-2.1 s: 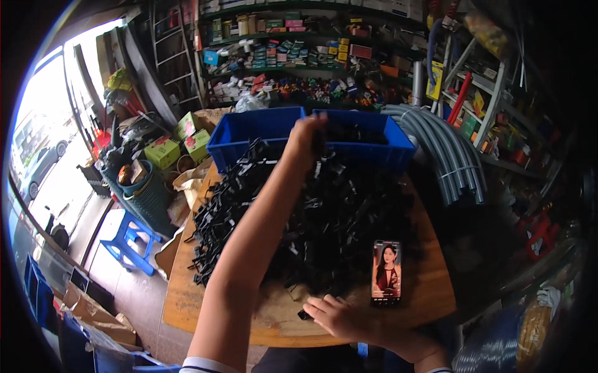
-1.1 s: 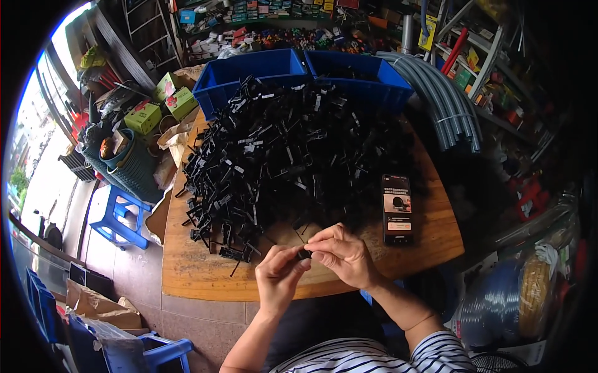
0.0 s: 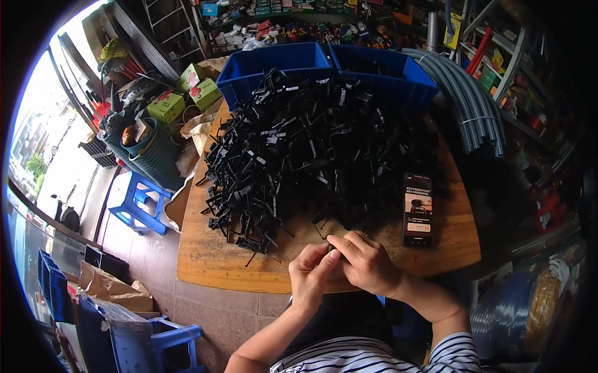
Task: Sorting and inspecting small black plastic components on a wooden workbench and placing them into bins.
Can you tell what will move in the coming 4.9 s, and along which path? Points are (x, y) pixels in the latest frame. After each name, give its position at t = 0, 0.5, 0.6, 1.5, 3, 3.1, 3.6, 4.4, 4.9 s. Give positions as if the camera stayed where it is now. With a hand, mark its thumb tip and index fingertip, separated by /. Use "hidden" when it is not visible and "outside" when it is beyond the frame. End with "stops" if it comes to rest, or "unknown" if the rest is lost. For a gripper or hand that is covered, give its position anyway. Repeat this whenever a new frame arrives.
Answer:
black plastic clip: (332, 249) (273, 237) (265, 244) (317, 267) hidden hidden hidden hidden hidden
black plastic clip: hidden hidden hidden (340, 244) (325, 246) (321, 244) (301, 249) (303, 256) hidden
black plastic clip: hidden hidden hidden hidden hidden hidden (345, 174) (317, 231) (315, 233)
left hand: (335, 251)/(332, 247) (267, 233)/(272, 223) (258, 231)/(266, 220) (331, 245)/(334, 230) (332, 247)/(331, 242) (328, 246)/(328, 241) (292, 225)/(300, 216) (306, 224)/(310, 226) (321, 237)/(323, 231)
right hand: (338, 257)/(333, 238) (312, 224)/(310, 208) (312, 218)/(311, 210) (387, 225)/(384, 210) (332, 252)/(330, 234) (329, 252)/(327, 232) (341, 175)/(345, 163) (326, 242)/(324, 227) (328, 242)/(325, 228)

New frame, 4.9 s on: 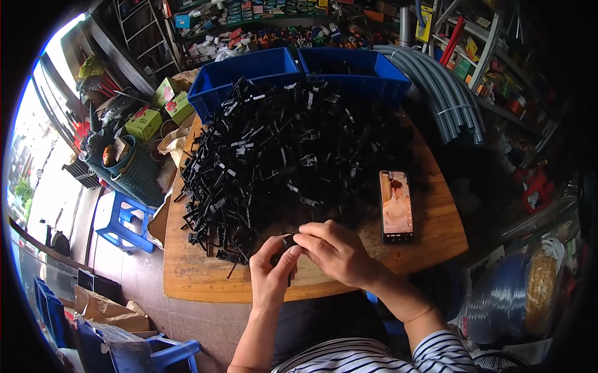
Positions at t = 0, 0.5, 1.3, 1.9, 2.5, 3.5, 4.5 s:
black plastic clip: (290, 242) (295, 247) (290, 249) (303, 258) (247, 265) hidden hidden
black plastic clip: hidden (290, 237) (290, 237) (290, 237) hidden (295, 253) (294, 251)
left hand: (296, 245)/(298, 239) (302, 254)/(295, 239) (286, 248)/(287, 243) (311, 257)/(310, 255) (223, 254)/(235, 240) (304, 258)/(296, 247) (297, 253)/(299, 255)
right hand: (304, 249)/(298, 236) (307, 247)/(301, 239) (305, 274)/(298, 246) (317, 261)/(311, 244) (287, 247)/(286, 243) (306, 251)/(304, 246) (303, 259)/(297, 243)

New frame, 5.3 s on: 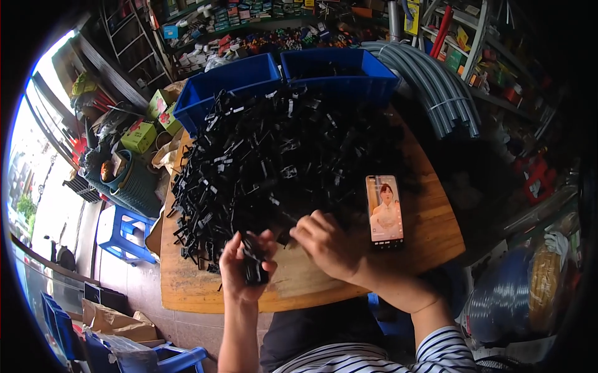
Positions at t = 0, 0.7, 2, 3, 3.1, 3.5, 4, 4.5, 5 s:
black plastic clip: hidden (306, 219) (300, 270) (251, 254) (245, 256) (259, 276) hidden hidden hidden
black plastic clip: hidden hidden hidden hidden hidden (269, 238) (279, 249) (296, 270) (292, 278)
left hand: (236, 231)/(250, 230) (271, 185)/(279, 177) (300, 276)/(295, 266) (237, 251)/(245, 253) (230, 252)/(240, 253) (258, 251)/(262, 237) (275, 257)/(277, 251) (294, 277)/(290, 265) (286, 267)/(295, 272)
right hand: (303, 243)/(293, 227) (312, 235)/(302, 224) (305, 265)/(303, 267) (281, 229)/(265, 207) (279, 216)/(265, 198) (279, 233)/(265, 218) (289, 245)/(284, 231) (303, 265)/(295, 263) (301, 282)/(289, 264)

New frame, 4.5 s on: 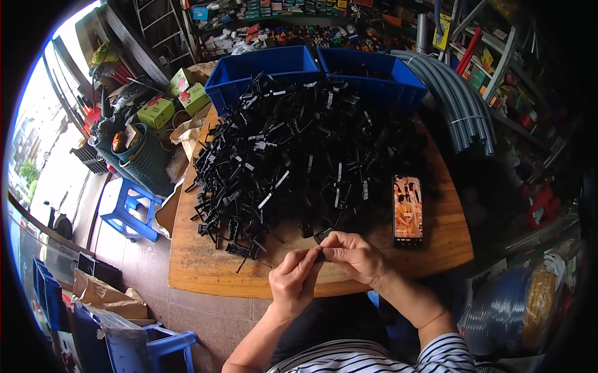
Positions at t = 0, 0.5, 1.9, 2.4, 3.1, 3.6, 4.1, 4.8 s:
black plastic clip: (320, 256) (314, 264) (305, 277) hidden hidden hidden hidden hidden
black plastic clip: (324, 235) (324, 235) (318, 248) (318, 254) (311, 259) (312, 260) (250, 272) (298, 281)
black plastic clip: hidden hidden hidden (319, 238) (319, 238) (319, 238) (318, 243) (316, 250)
left hand: (316, 263)/(315, 250) (309, 253)/(317, 258) (311, 250)/(318, 252) (320, 258)/(321, 251) (303, 256)/(304, 251) (318, 263)/(315, 257) (240, 265)/(251, 254) (303, 257)/(305, 242)
right hand: (327, 251)/(319, 249) (324, 269)/(316, 249) (335, 236)/(338, 226) (326, 253)/(321, 247) (319, 278)/(317, 251) (318, 264)/(314, 244) (290, 240)/(279, 233) (324, 236)/(326, 219)

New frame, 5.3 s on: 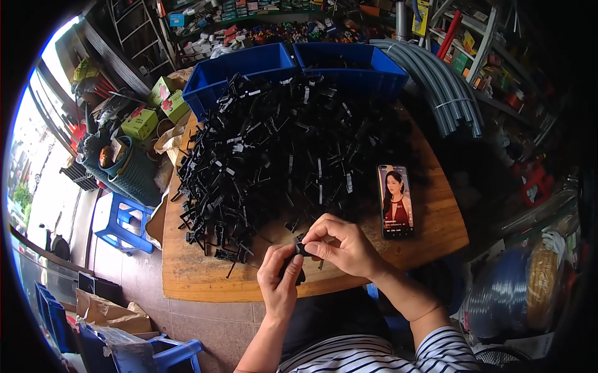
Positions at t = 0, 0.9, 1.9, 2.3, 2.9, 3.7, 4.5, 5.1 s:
black plastic clip: (302, 249) (296, 246) (262, 216) hidden hidden hidden hidden hidden
black plastic clip: hidden hidden (297, 242) (297, 242) (303, 251) (310, 249) (292, 246) (281, 251)
left hand: (300, 256)/(295, 246) (293, 247)/(295, 248) (246, 185)/(265, 181) (310, 36)/(305, 42) (299, 260)/(294, 244) (309, 255)/(305, 245) (294, 250)/(291, 244) (300, 240)/(298, 232)
right hand: (307, 246)/(306, 242) (311, 266)/(300, 241) (315, 239)/(311, 220) (327, 234)/(322, 225) (304, 240)/(299, 224) (319, 253)/(316, 244) (304, 252)/(299, 235) (313, 231)/(315, 223)

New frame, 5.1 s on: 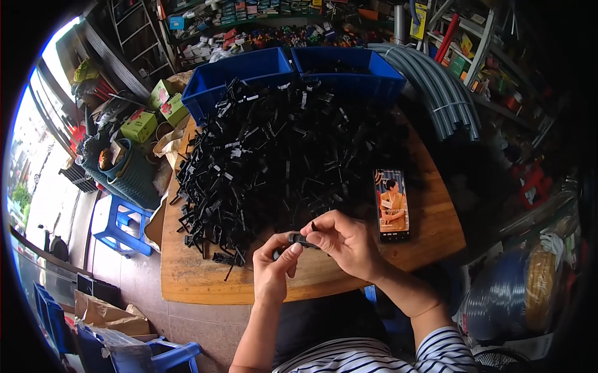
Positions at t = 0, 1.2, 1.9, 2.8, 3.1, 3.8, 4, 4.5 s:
black plastic clip: (301, 240) (296, 249) (255, 251) hidden hidden hidden hidden hidden
left hand: (298, 244)/(295, 236) (296, 249)/(298, 248) (247, 243)/(252, 226) (312, 259)/(305, 242) (308, 255)/(302, 239) (311, 256)/(305, 242) (322, 258)/(313, 241) (307, 260)/(302, 245)
right hand: (310, 235)/(312, 228) (309, 259)/(300, 240) (315, 196)/(313, 193) (321, 217)/(322, 210) (324, 213)/(326, 208) (325, 220)/(330, 216) (327, 219)/(331, 215) (309, 252)/(310, 247)

